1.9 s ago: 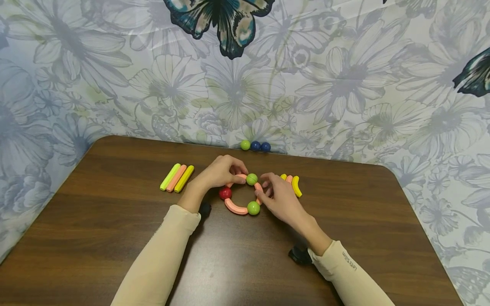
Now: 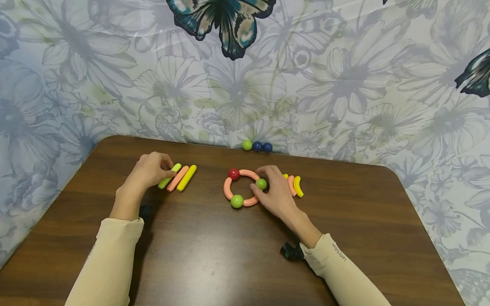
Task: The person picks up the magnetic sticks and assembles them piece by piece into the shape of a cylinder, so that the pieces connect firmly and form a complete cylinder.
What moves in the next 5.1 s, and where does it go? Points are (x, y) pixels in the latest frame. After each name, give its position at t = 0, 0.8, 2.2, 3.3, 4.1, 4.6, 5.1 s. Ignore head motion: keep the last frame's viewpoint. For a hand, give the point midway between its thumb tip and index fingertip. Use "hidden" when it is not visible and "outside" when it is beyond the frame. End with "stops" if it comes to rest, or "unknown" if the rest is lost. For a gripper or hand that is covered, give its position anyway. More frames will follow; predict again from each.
lime green straight magnetic stick: (170, 175) (197, 153) (234, 160) stops
pink straight magnetic stick: (178, 178) (178, 178) (178, 178) (178, 178) (178, 176) (173, 175) (210, 173)
left hand: (168, 172) (191, 151) (229, 160) (226, 164) (176, 167) (172, 170) (204, 171)

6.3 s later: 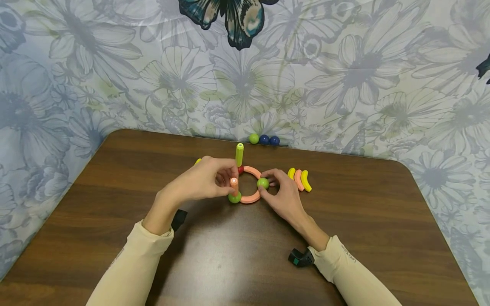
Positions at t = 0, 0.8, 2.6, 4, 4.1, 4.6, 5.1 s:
yellow straight magnetic stick: (198, 162) hidden hidden (198, 164) (200, 162) (207, 172) (209, 172)
left hand: (228, 187) (229, 185) (187, 197) (192, 165) (195, 162) (202, 172) (202, 172)

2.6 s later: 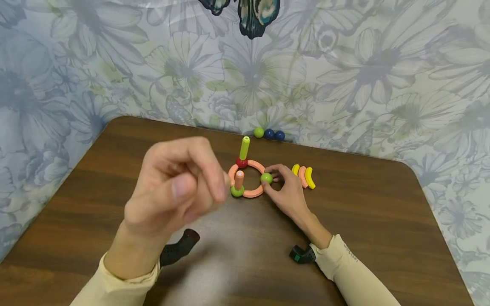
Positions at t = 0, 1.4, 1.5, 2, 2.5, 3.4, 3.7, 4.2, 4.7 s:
pink magnetic ring with red and green balls: (248, 178) (248, 179) (248, 179) (248, 179) (249, 178) (249, 176) (249, 176) (247, 176) (243, 168)
lime green straight magnetic stick: (244, 148) (244, 148) (244, 148) (244, 148) (248, 147) (254, 145) (253, 146) (255, 147) (264, 147)
pink straight magnetic stick: (239, 180) (239, 180) (239, 180) (239, 180) (238, 178) (235, 172) (235, 172) (230, 168) (227, 145)
yellow straight magnetic stick: hidden (201, 157) (204, 155) (212, 165) (212, 165) (211, 164) (211, 164) (211, 163) (207, 160)
left hand: (199, 192) (195, 157) (199, 154) (206, 165) (206, 165) (205, 164) (204, 165) (203, 163) (200, 161)
right hand: (258, 177) (258, 177) (259, 177) (259, 177) (260, 177) (252, 157) (243, 155) (245, 159) (251, 159)

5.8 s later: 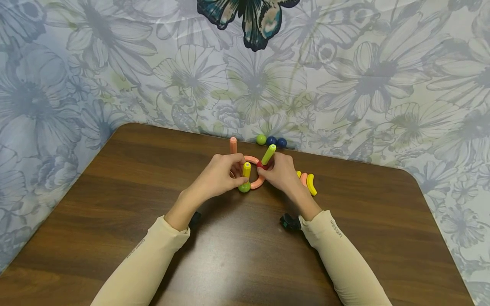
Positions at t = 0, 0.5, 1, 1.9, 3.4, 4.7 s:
pink magnetic ring with red and green balls: (247, 173) (247, 173) (246, 173) (257, 174) stops
lime green straight magnetic stick: (269, 155) (269, 155) (270, 154) (279, 154) (292, 156) (292, 156)
pink straight magnetic stick: (234, 147) (234, 147) (234, 149) (246, 150) (266, 148) (266, 148)
yellow straight magnetic stick: (246, 174) (246, 174) (246, 175) (258, 176) (267, 176) (267, 176)
green magnetic ball: (261, 139) (261, 139) (261, 139) (261, 139) (265, 139) (246, 129)
left hand: (240, 177) (228, 173) (229, 158) (241, 163) (260, 137) (238, 129)
right hand: (255, 167) (256, 168) (256, 165) (264, 162) (265, 166) (264, 168)

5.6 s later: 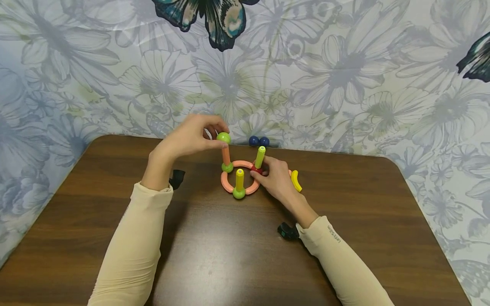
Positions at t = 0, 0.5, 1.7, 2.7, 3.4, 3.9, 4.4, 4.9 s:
green magnetic ball: (224, 139) (237, 140) stops
blue magnetic ball: (254, 141) (254, 141) (254, 141) (250, 150) (260, 153) (261, 153) (252, 156) (239, 140)
left hand: (221, 141) (212, 118) (248, 143) (241, 145) (248, 150) (246, 149) (246, 154) (231, 143)
right hand: (247, 170) (248, 169) (255, 169) (255, 169) (256, 166) (254, 169) stops

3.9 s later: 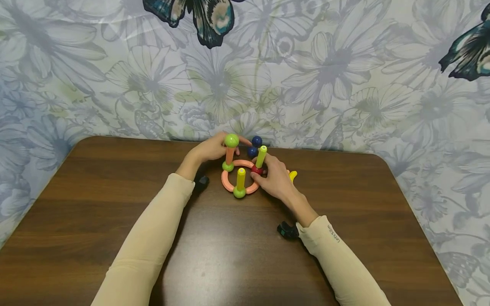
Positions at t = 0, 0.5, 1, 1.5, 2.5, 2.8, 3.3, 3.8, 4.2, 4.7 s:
green magnetic ball: (231, 140) (231, 140) (231, 140) (231, 140) (231, 140) (231, 140) (222, 133) stops
blue magnetic ball: (253, 152) (244, 155) (230, 138) (214, 118) (241, 164) stops
left hand: (238, 148) (238, 153) (223, 142) (209, 118) (233, 157) (209, 133) (223, 160) stops

